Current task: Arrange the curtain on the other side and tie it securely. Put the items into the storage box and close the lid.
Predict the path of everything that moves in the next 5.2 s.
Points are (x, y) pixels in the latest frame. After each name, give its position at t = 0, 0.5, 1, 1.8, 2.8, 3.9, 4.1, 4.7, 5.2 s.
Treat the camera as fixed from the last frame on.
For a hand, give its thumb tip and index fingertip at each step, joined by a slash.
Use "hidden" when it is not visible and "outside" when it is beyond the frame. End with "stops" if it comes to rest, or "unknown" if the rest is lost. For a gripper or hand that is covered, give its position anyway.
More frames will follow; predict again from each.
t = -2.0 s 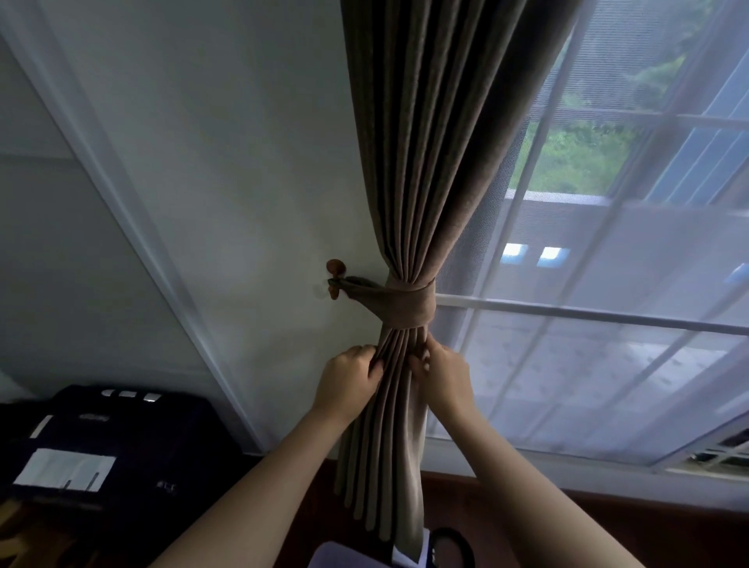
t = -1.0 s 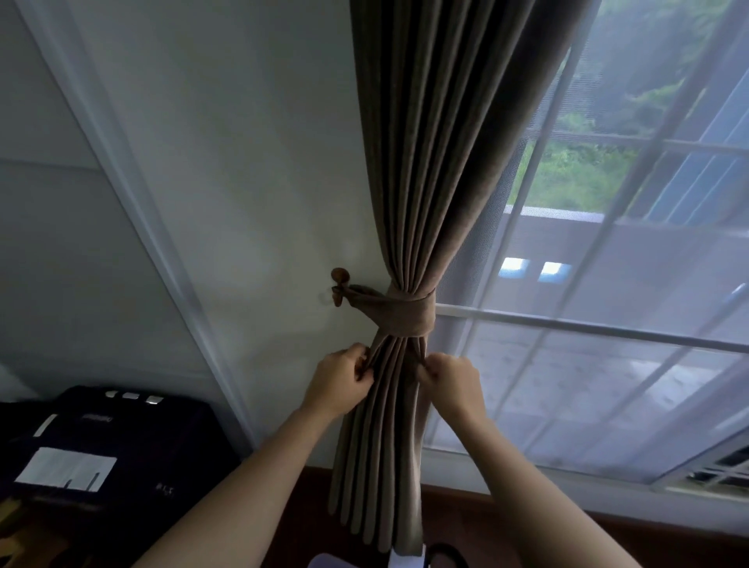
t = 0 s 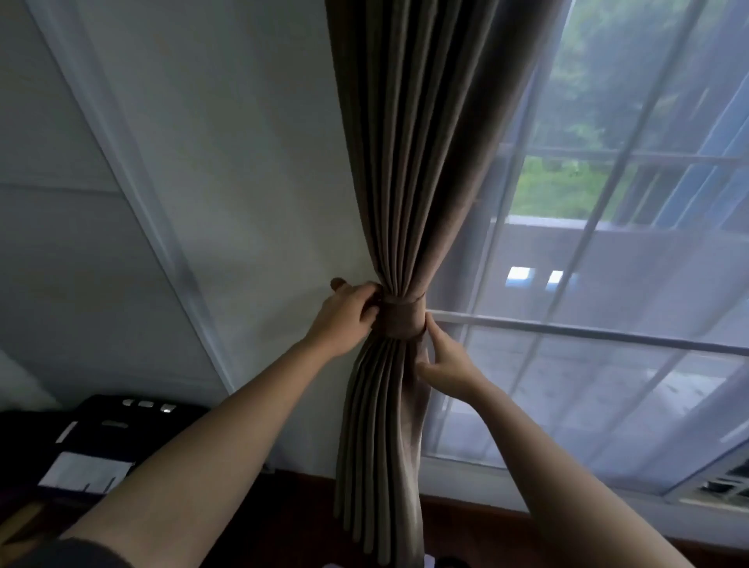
brown pleated curtain: (401, 281) (386, 524) stops
translucent purple storage box: (328, 554) (328, 554) (328, 554) outside outside outside stops
translucent purple lid: (329, 553) (329, 553) (329, 553) outside outside outside outside outside outside
left hand: (375, 307)/(377, 294) (375, 470)/(373, 440) outside outside outside outside outside outside outside
right hand: (419, 363)/(424, 305) (448, 472)/(453, 426) outside outside outside outside outside outside outside

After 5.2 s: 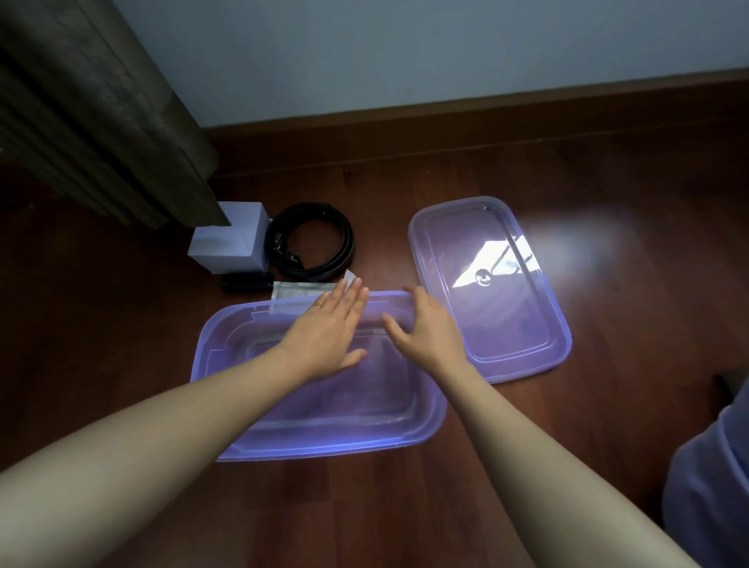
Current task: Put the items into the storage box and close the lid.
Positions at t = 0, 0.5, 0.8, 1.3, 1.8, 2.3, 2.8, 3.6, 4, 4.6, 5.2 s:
translucent purple storage box: (318, 381) (327, 380) (329, 380) (338, 381) (343, 379) (311, 381) stops
small white cardboard box: (229, 238) (229, 238) (232, 234) (211, 250) (159, 287) (270, 302) (304, 372) (273, 357) (261, 361) stops
coiled black belt: (310, 242) (310, 242) (310, 242) (310, 242) (310, 242) (310, 242) (310, 242) (310, 242) (310, 242) (311, 236) (343, 247)
left hand: (369, 343)/(363, 280) (348, 297)/(327, 258) (252, 240)/(170, 241) (224, 253)/(160, 249) (131, 284)/(139, 290) (217, 282)/(268, 309) (265, 324)/(289, 357) (288, 404)/(313, 351) (304, 303)/(305, 269) (315, 276)/(312, 261) (336, 307)/(339, 289)
right hand: (395, 312)/(406, 288) (428, 324)/(415, 298) (422, 324)/(414, 299) (425, 323)/(417, 296) (413, 326)/(417, 295) (288, 306)/(310, 251) (334, 358)/(344, 349) (430, 350)/(428, 305) (434, 352)/(430, 305) (434, 350)/(432, 303) (432, 311)/(420, 293)

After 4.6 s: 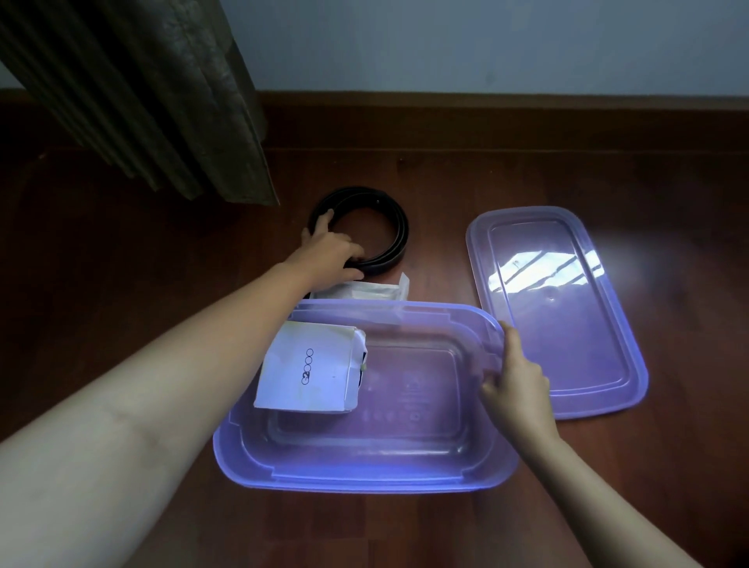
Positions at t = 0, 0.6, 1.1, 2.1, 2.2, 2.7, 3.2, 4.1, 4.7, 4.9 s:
small white cardboard box: (311, 367) (311, 367) (311, 367) (315, 371) (314, 370) (310, 386) stops
coiled black belt: (359, 230) (433, 252) (428, 391) stops
small black cylinder: (275, 296) (275, 296) (275, 296) (275, 296) (275, 296) (275, 296) (326, 314) (432, 351) (424, 408) (424, 414)
left hand: (360, 275)/(357, 257) (423, 325)/(421, 301) (400, 428)/(396, 419) (333, 419)/(363, 343) (331, 419)/(365, 342) (403, 448)/(409, 425) (331, 265)/(337, 262) (417, 353)/(420, 340) (381, 393)/(388, 394) (418, 385)/(406, 385)
right hand: (500, 377)/(499, 323) (509, 335)/(493, 311) (504, 332)/(489, 312) (472, 367)/(488, 313) (472, 368)/(487, 313) (472, 367)/(485, 315) (468, 367)/(486, 315) (484, 350)/(488, 315) (481, 364)/(485, 315) (480, 364)/(485, 314)

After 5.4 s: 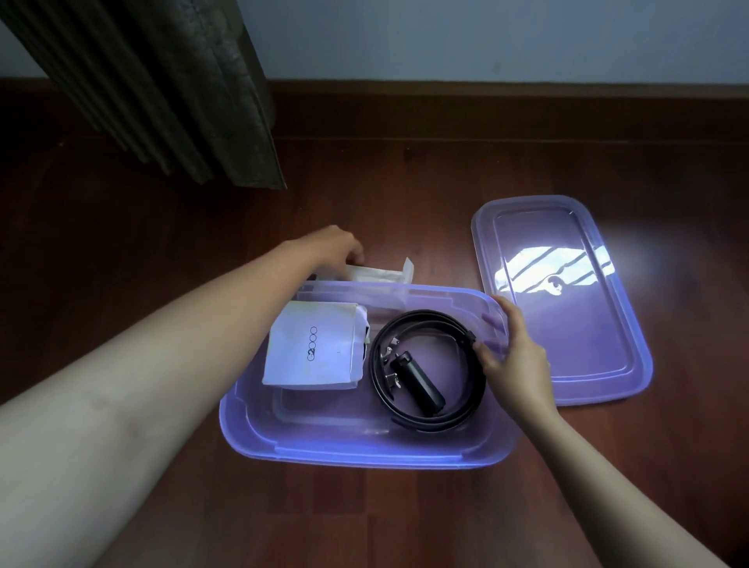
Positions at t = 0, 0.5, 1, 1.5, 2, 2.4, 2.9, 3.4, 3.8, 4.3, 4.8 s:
translucent purple lid: (559, 296) (559, 296) (559, 296) (559, 296) (559, 296) (559, 296) (559, 296) (559, 294) (559, 293) (579, 259) (410, 289)
white and clear plastic packet: (372, 278) (395, 244) (440, 299) (444, 325) (414, 328) (412, 329) (420, 333) stops
left hand: (347, 276)/(359, 264) (369, 238)/(373, 234) (402, 281)/(404, 288) (401, 336)/(414, 330) (362, 339)/(372, 312) (361, 359)/(350, 311) (412, 419)/(416, 359) (426, 485)/(426, 417) (426, 492)/(433, 417) (433, 400)/(434, 325) (305, 230)/(313, 224)
right hand: (481, 346)/(489, 297) (477, 342)/(488, 298) (473, 291)/(465, 282) (453, 328)/(456, 312) (450, 345)/(446, 328) (456, 347)/(452, 327) (487, 308)/(493, 291) (559, 367)/(590, 416) (550, 366)/(570, 393) (578, 331)/(592, 311) (547, 315)/(525, 323)

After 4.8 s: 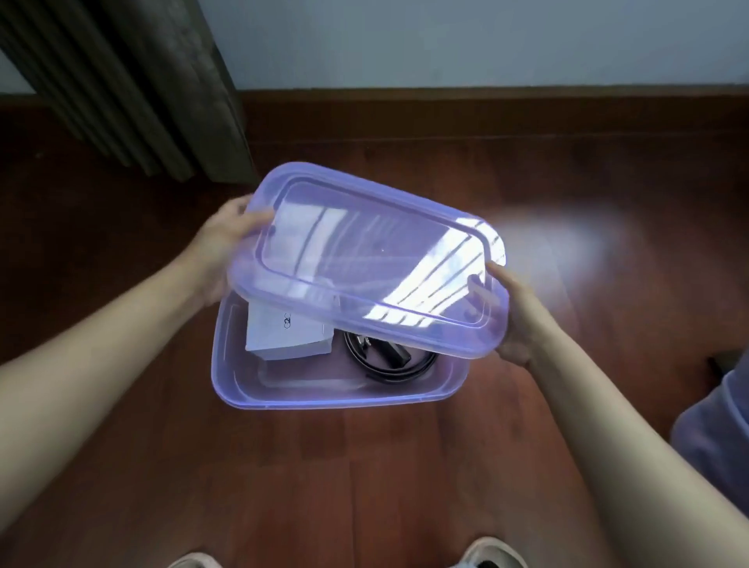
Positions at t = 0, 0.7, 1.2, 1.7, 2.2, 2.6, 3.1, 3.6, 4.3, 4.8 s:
translucent purple storage box: (339, 345) (339, 345) (339, 345) (339, 345) (339, 345) (344, 335) (243, 256) outside outside outside
translucent purple lid: (372, 258) (344, 325) (344, 327) (343, 328) (344, 328) (344, 329) (250, 250) outside outside outside
small white cardboard box: (289, 322) (289, 322) (289, 322) (289, 322) (289, 322) (289, 322) (194, 248) outside outside outside
coiled black belt: (391, 340) (391, 340) (391, 340) (391, 340) (391, 340) (391, 340) (291, 244) (7, 180) outside outside
white and clear plastic packet: (384, 296) (384, 296) (384, 296) (384, 296) (384, 296) (384, 296) (285, 219) (25, 152) outside outside
left hand: (278, 205)/(285, 203) (244, 305)/(215, 292) (227, 270)/(222, 288) (228, 267)/(239, 295) (226, 279)/(249, 295) (233, 309)/(235, 349) (106, 237)/(105, 284) outside outside outside
right hand: (482, 267)/(467, 276) (449, 310)/(459, 318) (444, 289)/(473, 272) (442, 276)/(447, 290) (454, 278)/(463, 287) (441, 312)/(452, 328) (329, 217)/(350, 240) (94, 130)/(155, 168) (18, 153)/(84, 180) outside

